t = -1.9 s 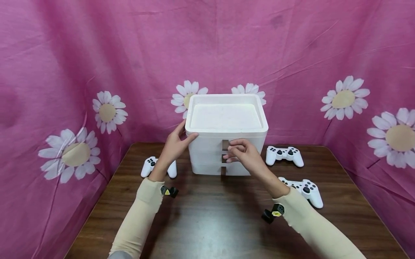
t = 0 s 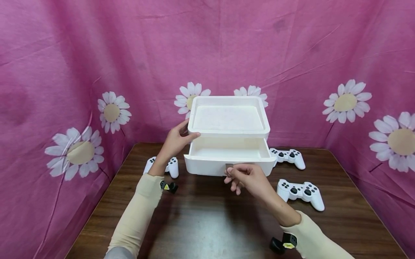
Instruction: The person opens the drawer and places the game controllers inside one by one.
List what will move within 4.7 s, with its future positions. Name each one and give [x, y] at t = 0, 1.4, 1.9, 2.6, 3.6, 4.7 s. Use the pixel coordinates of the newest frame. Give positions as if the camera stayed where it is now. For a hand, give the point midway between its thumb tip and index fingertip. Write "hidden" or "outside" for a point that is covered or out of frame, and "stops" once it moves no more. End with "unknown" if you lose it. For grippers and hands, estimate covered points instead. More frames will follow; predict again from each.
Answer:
white plastic drawer with brown tab: [230, 161] [230, 171] stops
white game controller: [300, 192] [300, 192] [300, 192] [300, 192] [299, 192] [304, 180]
right hand: [231, 174] [239, 188] [282, 167] [302, 169] [299, 194] [304, 180]

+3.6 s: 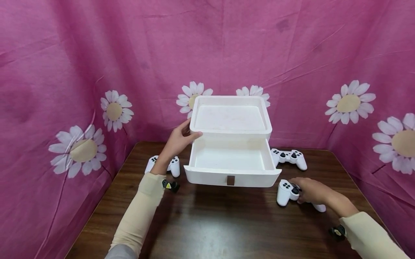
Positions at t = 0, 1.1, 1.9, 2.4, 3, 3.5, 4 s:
white game controller: [301, 193] [306, 180] [310, 158] [306, 143] [278, 137] [255, 141] [238, 150]
right hand: [301, 195] [306, 181] [308, 159] [301, 145] [273, 140] [258, 147] [241, 154]

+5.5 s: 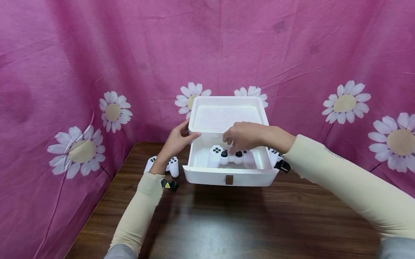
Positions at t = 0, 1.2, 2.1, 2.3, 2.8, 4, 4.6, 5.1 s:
white plastic drawer with brown tab: [230, 171] [230, 171] [230, 171] [230, 172] [229, 170] [227, 145] stops
right hand: [231, 151] [240, 188] [231, 190] [228, 188] [227, 181] [226, 146] [232, 163] [228, 164]

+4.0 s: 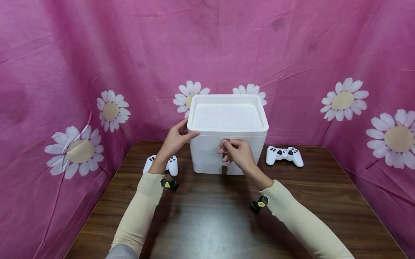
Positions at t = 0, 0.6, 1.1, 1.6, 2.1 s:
white plastic drawer with brown tab: [224, 158] [224, 158] [225, 158] [226, 158] [226, 168]
right hand: [225, 144] [231, 161] [227, 162] [227, 164] [227, 181]

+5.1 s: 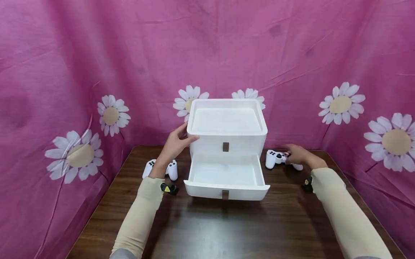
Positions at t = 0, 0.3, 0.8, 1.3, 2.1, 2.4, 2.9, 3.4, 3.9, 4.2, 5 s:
white game controller: hidden [284, 161] [283, 163] [284, 163] [291, 151] [292, 150] [291, 150] [286, 151] [275, 150] [266, 149] [245, 153]

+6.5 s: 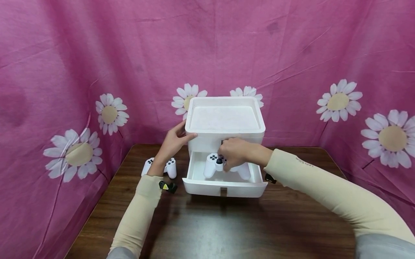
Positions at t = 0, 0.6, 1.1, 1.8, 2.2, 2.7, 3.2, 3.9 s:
right hand: [228, 167] [227, 171] [227, 170] [227, 169] [231, 167] [237, 168] [236, 179] [235, 194]

